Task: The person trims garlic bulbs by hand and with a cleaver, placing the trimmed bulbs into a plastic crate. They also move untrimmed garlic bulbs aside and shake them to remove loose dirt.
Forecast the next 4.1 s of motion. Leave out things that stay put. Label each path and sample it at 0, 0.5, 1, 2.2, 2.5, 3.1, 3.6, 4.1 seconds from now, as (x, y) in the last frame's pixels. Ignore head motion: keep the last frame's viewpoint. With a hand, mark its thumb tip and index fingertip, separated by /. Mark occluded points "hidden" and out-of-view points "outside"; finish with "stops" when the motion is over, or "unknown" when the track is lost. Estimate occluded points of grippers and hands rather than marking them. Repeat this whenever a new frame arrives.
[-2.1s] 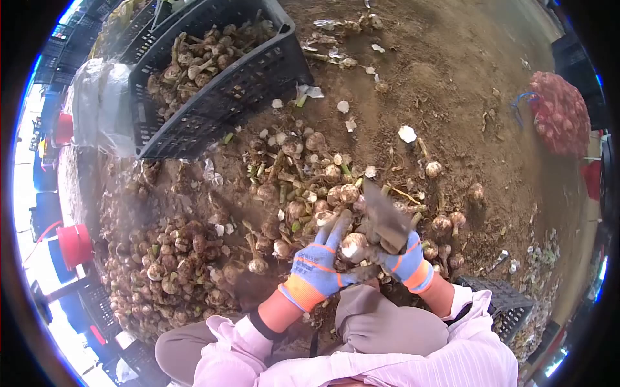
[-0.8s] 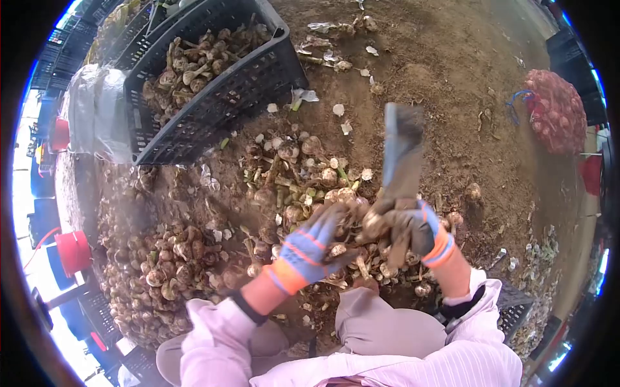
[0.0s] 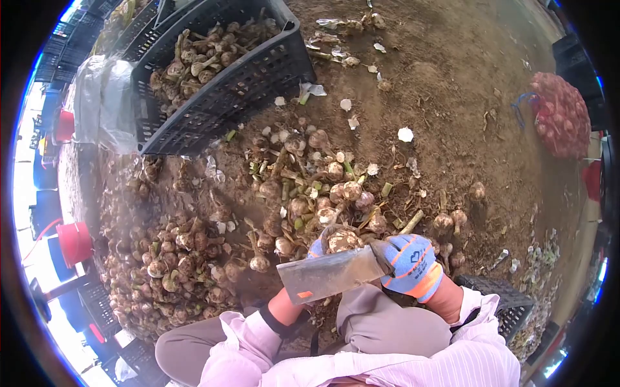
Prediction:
cleaver: (334, 272) (394, 197) (343, 260) (405, 225) (349, 267) (404, 199) (367, 235) (371, 224)
garlic bulb: (343, 242) (358, 251) hidden hidden hidden hidden hidden hidden
garlic bulb: (443, 223) (443, 223) (443, 223) (356, 231) (345, 240) (344, 270) (343, 257) (343, 245)
left hand: (336, 241)/(350, 237) (369, 269)/(356, 222) (356, 281)/(368, 268) (362, 249)/(361, 225) (331, 231)/(355, 231) (365, 290)/(348, 246) (347, 273)/(363, 247) (340, 274)/(353, 263)
right hand: (380, 274)/(374, 246) (375, 250)/(372, 238) (391, 266)/(379, 247) (375, 265)/(365, 241) (390, 268)/(390, 244) (401, 231)/(402, 219) (395, 251)/(389, 235) (409, 237)/(404, 223)

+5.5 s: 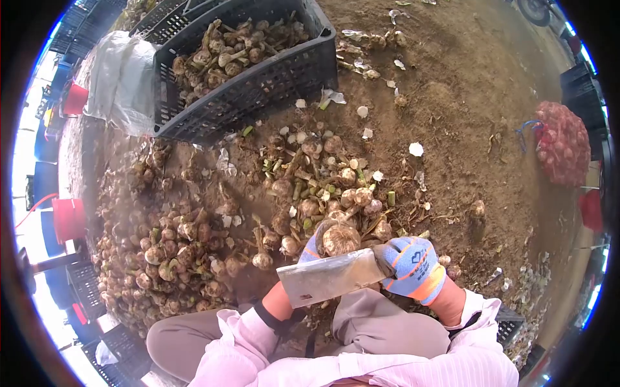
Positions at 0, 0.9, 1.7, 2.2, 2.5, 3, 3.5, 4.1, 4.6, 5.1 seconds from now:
cleaver: (334, 276) (411, 205) (428, 252) (476, 181) (434, 184) (343, 272) (423, 191) (377, 247) (444, 266) (391, 247)
garlic bulb: (340, 240) (369, 254) hidden hidden hidden hidden hidden hidden hidden hidden
garlic bulb: (478, 207) (478, 207) (478, 207) (460, 208) (387, 233) (352, 242) (351, 278) hidden hidden hidden
left hand: (348, 258)/(345, 225) (381, 278)/(363, 222) (305, 277)/(320, 265) (341, 267)/(335, 237) (397, 258)/(386, 210) (347, 241)/(360, 234) (367, 297)/(368, 254) (362, 272)/(373, 262) (257, 279)/(273, 255) (364, 251)/(376, 232)
right hand: (382, 282)/(380, 256) (383, 254)/(384, 242) (428, 260)/(425, 244) (452, 208)/(450, 200) (417, 242)/(395, 227) (385, 283)/(386, 259) (418, 233)/(421, 226) (408, 262)/(403, 250) (439, 269)/(440, 262) (404, 269)/(404, 254)

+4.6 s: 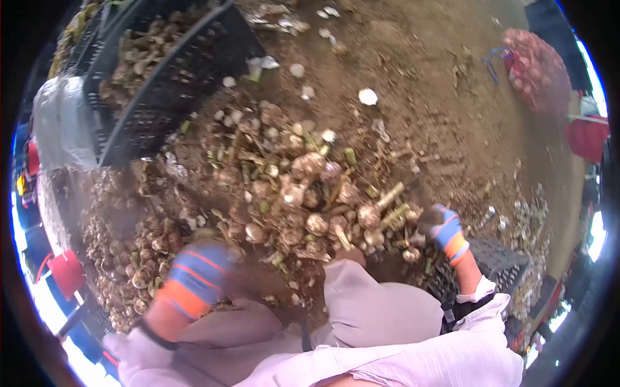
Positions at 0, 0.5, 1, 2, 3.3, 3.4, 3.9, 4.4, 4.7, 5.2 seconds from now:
cleaver: (428, 219) (360, 212) (337, 223) (352, 149) (348, 214) (341, 218) (376, 187) (335, 204) (318, 172) (352, 137)
garlic bulb: (369, 215) (369, 212) (370, 209) (303, 230) (323, 248) (322, 245) (251, 244) hidden hidden hidden
bunch of garlic bulbs: (314, 165) (317, 165) (275, 63) stops
left hand: (223, 281)/(231, 252) (332, 222)/(340, 198) (235, 192)/(215, 166) (330, 252)/(303, 200) (330, 262)/(334, 224) (326, 264)/(338, 237) (254, 271)/(260, 258) (243, 237)/(231, 208) (236, 224)/(237, 190) (303, 224)/(272, 181)
right hand: (423, 223)/(423, 215) (380, 233)/(376, 217) (374, 233)/(366, 219) (342, 220)/(332, 205) (359, 238)/(352, 211) (370, 225)/(365, 211) (398, 221)/(397, 206) (329, 219)/(326, 206) (329, 217)/(325, 204) (312, 211)/(301, 198)

